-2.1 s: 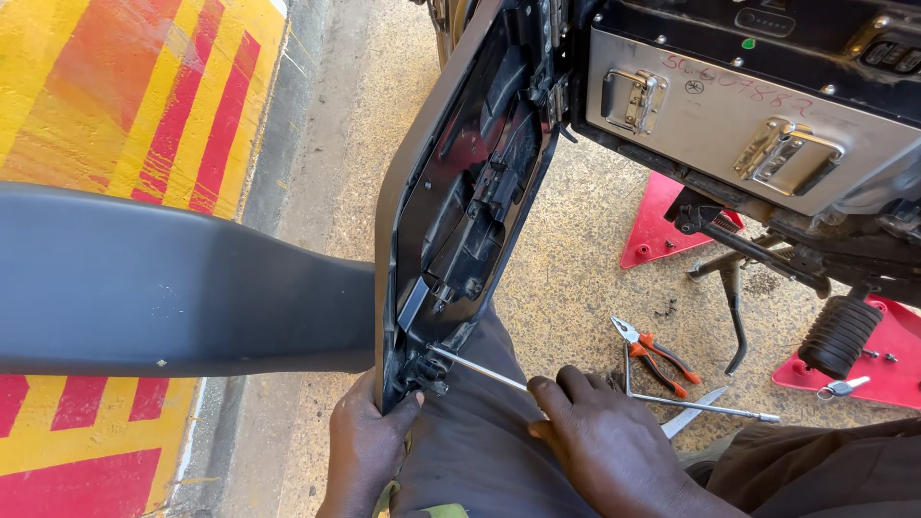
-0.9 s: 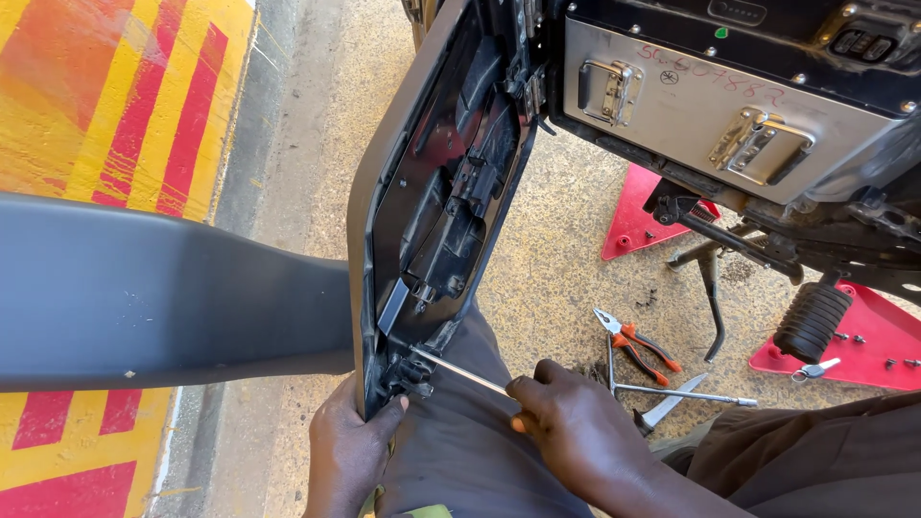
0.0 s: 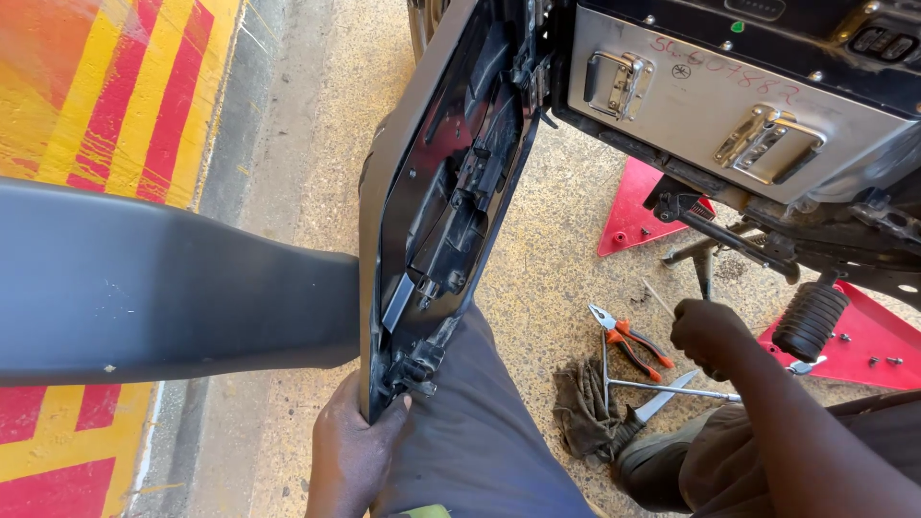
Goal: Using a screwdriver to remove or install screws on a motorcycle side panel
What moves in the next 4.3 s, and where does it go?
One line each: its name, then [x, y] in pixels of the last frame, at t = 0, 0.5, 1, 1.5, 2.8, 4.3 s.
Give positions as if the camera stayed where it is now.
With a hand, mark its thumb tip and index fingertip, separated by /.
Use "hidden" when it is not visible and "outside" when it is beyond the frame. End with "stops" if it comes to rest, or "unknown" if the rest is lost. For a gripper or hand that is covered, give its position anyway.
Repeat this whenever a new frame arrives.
screwdriver with red and black handle: [668, 309] [653, 322] [648, 317] [625, 303] [568, 470] [526, 455]
left hand: [402, 409]/[390, 385] [403, 408]/[385, 378] [404, 411]/[385, 379] [418, 407]/[362, 366] [433, 416]/[473, 417] [414, 418]/[432, 397]
right hand: [681, 339]/[674, 337] [669, 340]/[665, 348] [662, 335]/[662, 340] [645, 325]/[637, 316] [641, 514]/[601, 481] [569, 497]/[560, 449]

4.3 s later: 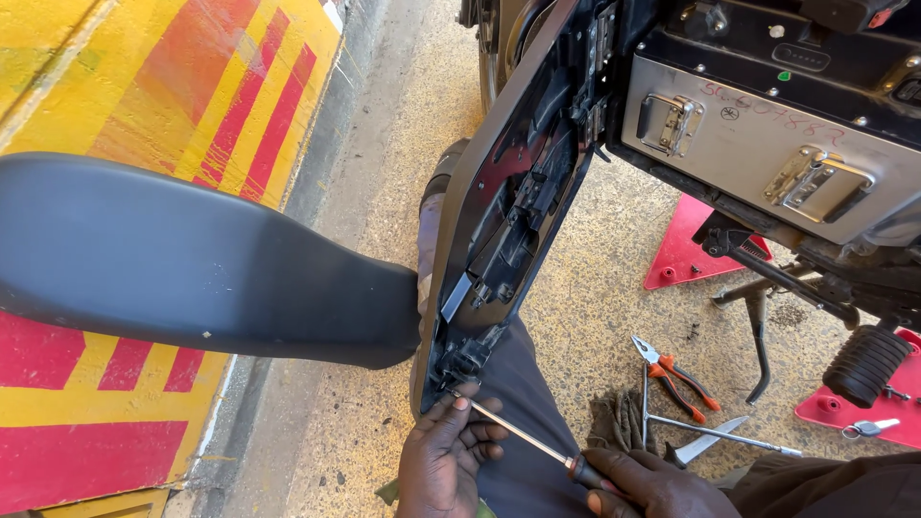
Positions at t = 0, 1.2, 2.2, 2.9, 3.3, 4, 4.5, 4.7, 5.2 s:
left hand: [457, 403]/[474, 388] [445, 416]/[433, 422] [443, 399]/[428, 381] [451, 406]/[435, 389] stops
right hand: [598, 501]/[592, 457] [592, 487]/[594, 466] [590, 483]/[615, 478] [605, 476]/[612, 479] [595, 486]/[613, 474] [599, 484]/[621, 480] [601, 465]/[607, 480] [587, 503]/[616, 479] [595, 506]/[623, 475]

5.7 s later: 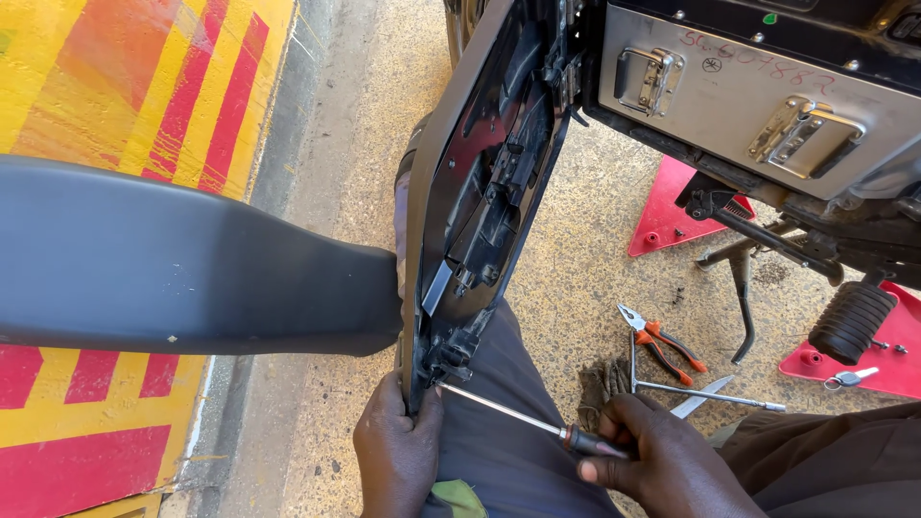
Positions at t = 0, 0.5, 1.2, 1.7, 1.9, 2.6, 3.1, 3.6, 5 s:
right hand: [584, 473]/[611, 449] [584, 461]/[605, 451] [580, 460]/[600, 454] [579, 463]/[601, 451] [578, 456]/[602, 462] [577, 479]/[600, 448] [572, 489]/[602, 446] [575, 482]/[608, 448] [556, 432]/[596, 438]

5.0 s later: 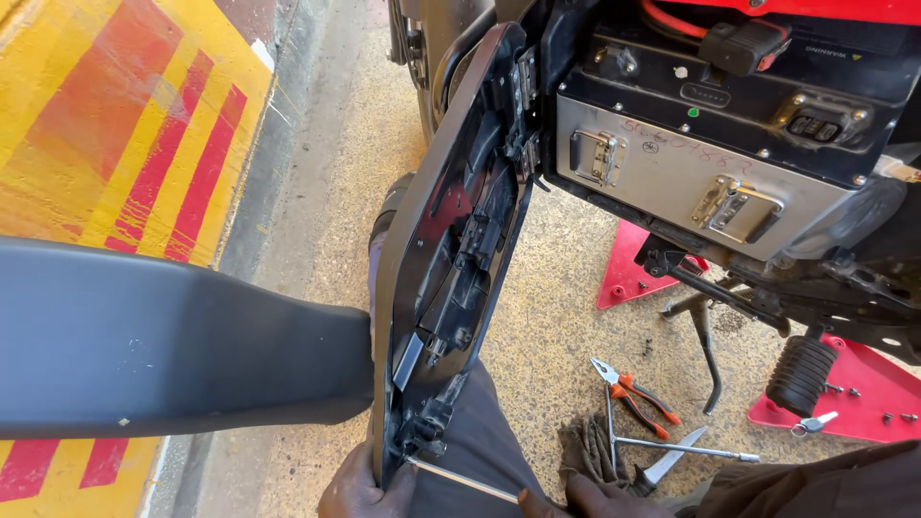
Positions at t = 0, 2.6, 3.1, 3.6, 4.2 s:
screwdriver with red and black handle: [511, 498] [629, 366] [614, 390] [618, 377] [595, 394]
right hand: [531, 505]/[572, 508] [648, 390]/[647, 388] [661, 432]/[624, 390] [658, 426]/[632, 377] [647, 440]/[608, 393]

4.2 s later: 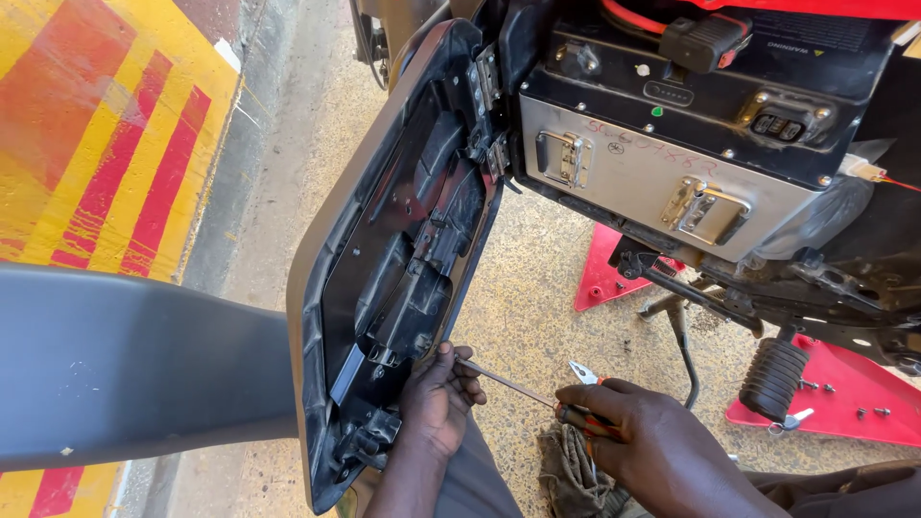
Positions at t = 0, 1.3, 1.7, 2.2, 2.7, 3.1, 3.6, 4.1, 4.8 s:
screwdriver with red and black handle: [551, 406] [530, 400] [516, 389] [513, 382] [522, 383] [532, 375] [530, 381] [523, 381] [514, 379]
left hand: [442, 343]/[465, 352] [454, 363]/[455, 345] [446, 362]/[443, 344] [438, 361]/[435, 344] [438, 355]/[440, 346] [444, 390]/[445, 382] [475, 432]/[475, 426] [448, 386]/[450, 382] [431, 354]/[433, 350]
right hand: [601, 454]/[565, 405] [559, 433]/[551, 412] [550, 422]/[539, 401] [544, 410]/[535, 389] [540, 402]/[542, 390] [551, 398]/[544, 382] [543, 397]/[540, 387] [535, 406]/[535, 398] [529, 406]/[537, 387]

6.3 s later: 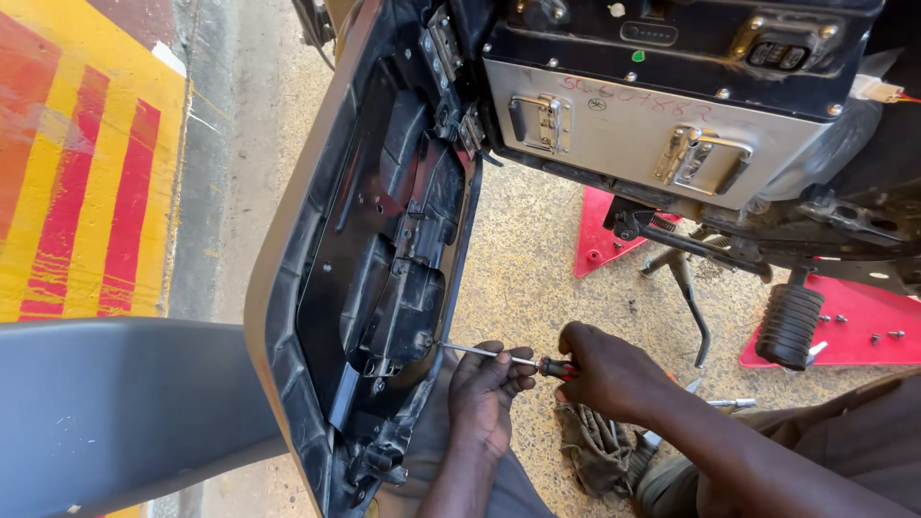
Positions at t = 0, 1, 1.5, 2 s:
right hand: [561, 399]/[573, 356] [600, 354]/[586, 386] stops

